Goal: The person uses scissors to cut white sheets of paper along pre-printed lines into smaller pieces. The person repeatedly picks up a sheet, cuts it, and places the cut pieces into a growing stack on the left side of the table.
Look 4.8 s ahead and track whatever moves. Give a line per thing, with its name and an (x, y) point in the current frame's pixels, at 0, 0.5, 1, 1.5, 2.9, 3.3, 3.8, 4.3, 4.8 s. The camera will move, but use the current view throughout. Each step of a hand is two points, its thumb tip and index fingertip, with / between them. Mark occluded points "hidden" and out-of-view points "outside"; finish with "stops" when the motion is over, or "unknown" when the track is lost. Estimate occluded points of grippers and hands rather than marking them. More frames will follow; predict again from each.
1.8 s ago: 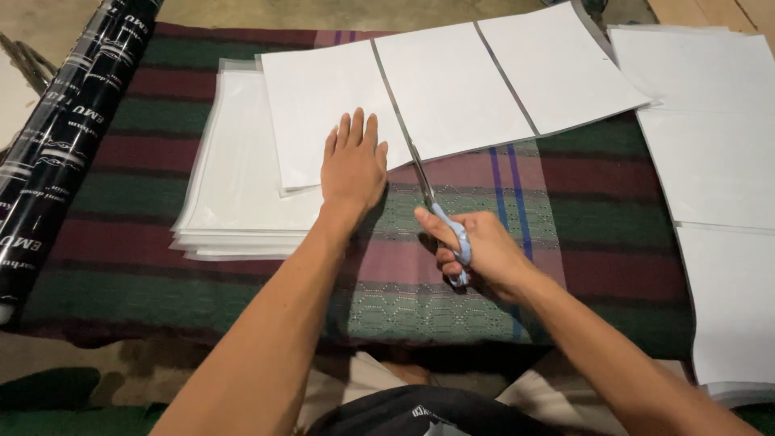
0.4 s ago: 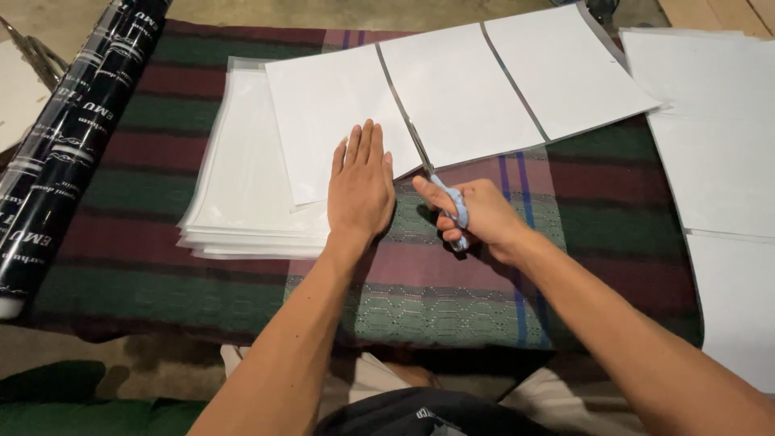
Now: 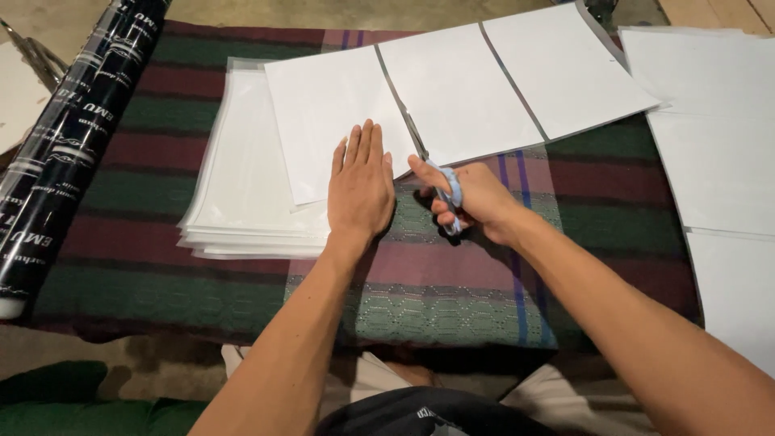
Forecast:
blue-handled scissors: (431, 167) (428, 163) (424, 151) (436, 163) (499, 126) (473, 173) (467, 185) (463, 192) (426, 157)
laminated white paper sheet: (451, 96) (451, 96) (449, 95) (451, 94) (467, 124) stops
right hand: (410, 159)/(419, 194) (408, 163)/(425, 191) (401, 141)/(419, 175) (423, 173)/(438, 193) (460, 169)/(505, 154) (456, 173)/(464, 215) (463, 161)/(462, 214) (459, 159)/(453, 213) (409, 142)/(416, 189)

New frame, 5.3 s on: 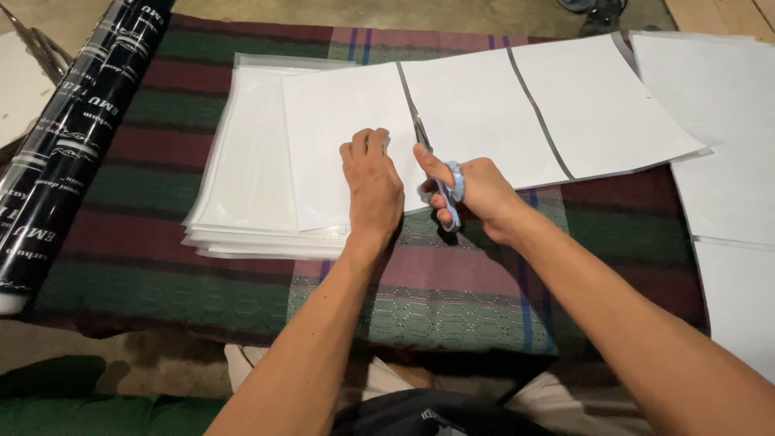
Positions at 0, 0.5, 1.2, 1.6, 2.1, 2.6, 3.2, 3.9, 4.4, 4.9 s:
blue-handled scissors: (432, 160) (430, 150) (428, 138) (431, 145) (426, 140) (419, 123) (416, 112) (415, 109) (448, 113) (488, 126)
laminated white paper sheet: (475, 124) (475, 123) (475, 121) (474, 121) (475, 121) (475, 120) (475, 118) (476, 117) (478, 124) (539, 119)
left hand: (378, 156)/(387, 137) (379, 159)/(389, 143) (380, 158)/(390, 145) (381, 158)/(391, 148) (377, 160)/(391, 147) (376, 161)/(391, 149) (376, 162)/(391, 151) (377, 163)/(391, 153) (397, 157)/(388, 155) (351, 160)/(276, 130)
right hand: (414, 146)/(424, 191) (405, 127)/(418, 177) (396, 109)/(412, 162) (406, 128)/(420, 170) (405, 128)/(420, 167) (395, 104)/(410, 149) (392, 94)/(406, 139) (392, 91)/(408, 134) (423, 142)/(454, 144) (467, 163)/(508, 138)

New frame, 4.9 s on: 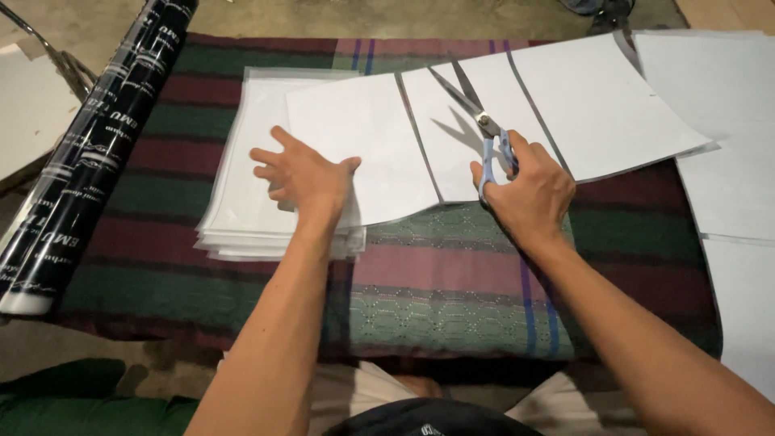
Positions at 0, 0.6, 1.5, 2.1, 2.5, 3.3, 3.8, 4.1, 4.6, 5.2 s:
blue-handled scissors: (487, 126) (493, 121) (493, 123) (504, 118) (515, 117) (516, 119) (514, 117) (512, 115) (501, 120) (474, 144)
laminated white paper sheet: (536, 117) (539, 113) (539, 112) (539, 112) (539, 106) (429, 101) (424, 102) (424, 99) (420, 85) (409, 93)
small laminated white sheet: (361, 149) (297, 144) (296, 153) (277, 160) stops
left hand: (354, 164)/(281, 136) (237, 149)/(227, 141) (239, 152)/(226, 140) (464, 168)/(411, 132) (462, 172)/(415, 125) (328, 117)/(312, 119) (424, 149)/(424, 167) (420, 149)/(415, 164) (416, 125)/(410, 131) (413, 139)/(412, 155)
right hand: (466, 163)/(507, 137) (471, 158)/(513, 136) (472, 160)/(512, 136) (480, 157)/(523, 133) (482, 155)/(529, 132) (478, 160)/(535, 131) (476, 156)/(533, 129) (472, 159)/(528, 128) (469, 166)/(520, 130) (474, 188)/(481, 157)

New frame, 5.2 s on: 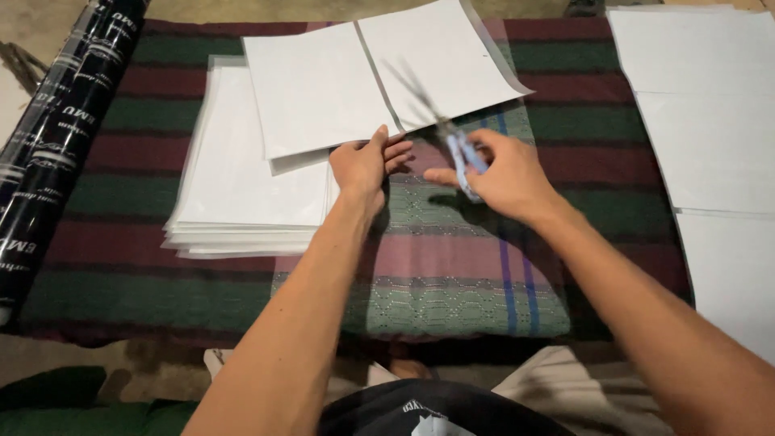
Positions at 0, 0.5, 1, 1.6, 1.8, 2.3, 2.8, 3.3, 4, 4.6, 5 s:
blue-handled scissors: (447, 130) (444, 186) (450, 211) (423, 188) (422, 186) (421, 186) (422, 189) (420, 173) (418, 167) (409, 149) (406, 140)
left hand: (385, 128)/(387, 144) (391, 128)/(389, 145) (393, 130)/(393, 142) (392, 139)/(395, 147) (391, 141)/(395, 149) (391, 140)/(396, 147) (388, 139)/(395, 149) (387, 140)/(394, 150) (387, 141)/(394, 151) (389, 147)/(388, 155) (394, 147)/(394, 158)
right hand: (450, 175)/(455, 143) (438, 179)/(446, 229) (445, 200)/(456, 252) (402, 184)/(419, 224) (400, 182)/(418, 225) (404, 180)/(420, 226) (401, 193)/(420, 230) (401, 172)/(418, 205) (397, 168)/(415, 194) (388, 153)/(411, 180) (385, 136)/(402, 170)

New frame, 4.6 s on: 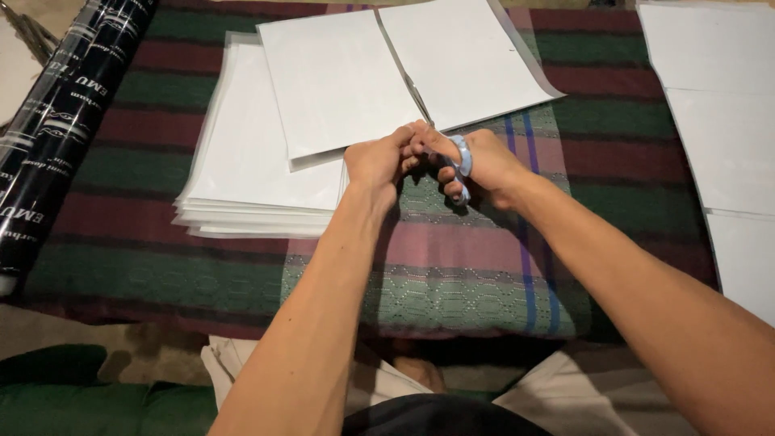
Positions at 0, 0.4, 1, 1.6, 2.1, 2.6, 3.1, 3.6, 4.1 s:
blue-handled scissors: (436, 131) (434, 121) (432, 118) (472, 52) (494, 103) (479, 123) (473, 166) (439, 135) (429, 130)
laminated white paper sheet: (402, 70) (403, 74) (405, 74) (401, 80) (422, 108) (424, 104) (419, 104) stops
left hand: (412, 130)/(410, 139) (417, 131)/(416, 142) (415, 132)/(416, 140) (416, 139)/(424, 145) (429, 171)/(442, 213) (443, 136)/(398, 102) (419, 126)/(410, 133) (415, 123)/(410, 133) (414, 119)/(406, 130)
right hand: (414, 133)/(436, 164) (414, 114)/(427, 153) (410, 108)/(427, 148) (445, 107)/(488, 90) (454, 145)/(518, 131) (446, 127)/(466, 161) (456, 130)/(473, 185) (420, 114)/(435, 163) (406, 124)/(426, 165)

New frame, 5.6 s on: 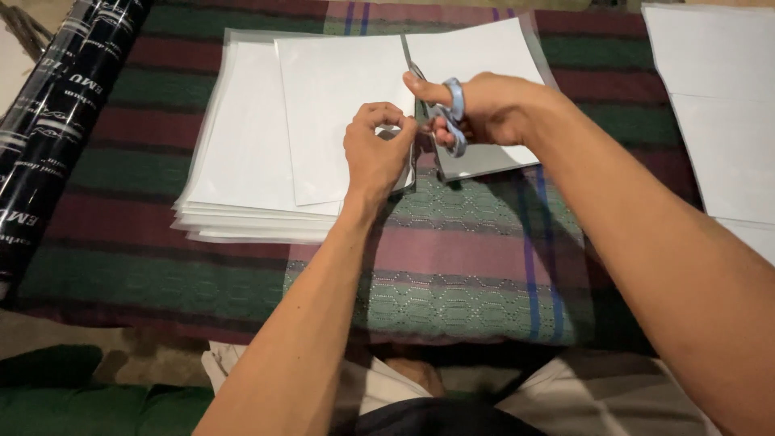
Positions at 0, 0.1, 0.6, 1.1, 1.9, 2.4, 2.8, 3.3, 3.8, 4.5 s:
blue-handled scissors: (434, 103) (433, 109) (427, 106) (425, 96) (422, 79) (499, 69) (519, 102) (519, 102) (518, 100) (529, 94)
laminated white paper sheet: (418, 107) (417, 106) (420, 104) (418, 105) (416, 104) (498, 97) stops
small laminated white sheet: hidden hidden hidden hidden hidden (357, 116) (357, 116) (310, 123) (286, 127) (281, 121)
left hand: (410, 119)/(411, 130) (408, 121)/(410, 129) (414, 119)/(412, 130) (412, 120)/(411, 131) (414, 122)/(413, 132) (410, 106)/(408, 116) (341, 130)/(276, 108) (251, 119)/(213, 95) (217, 122)/(205, 112) (308, 91)/(279, 61)
right hand: (396, 82)/(417, 117) (402, 93)/(419, 130) (399, 84)/(421, 128) (399, 71)/(422, 118) (394, 59)/(415, 103) (468, 114)/(506, 123) (480, 144)/(536, 115) (481, 145)/(536, 115) (482, 145)/(536, 114) (483, 140)/(550, 109)

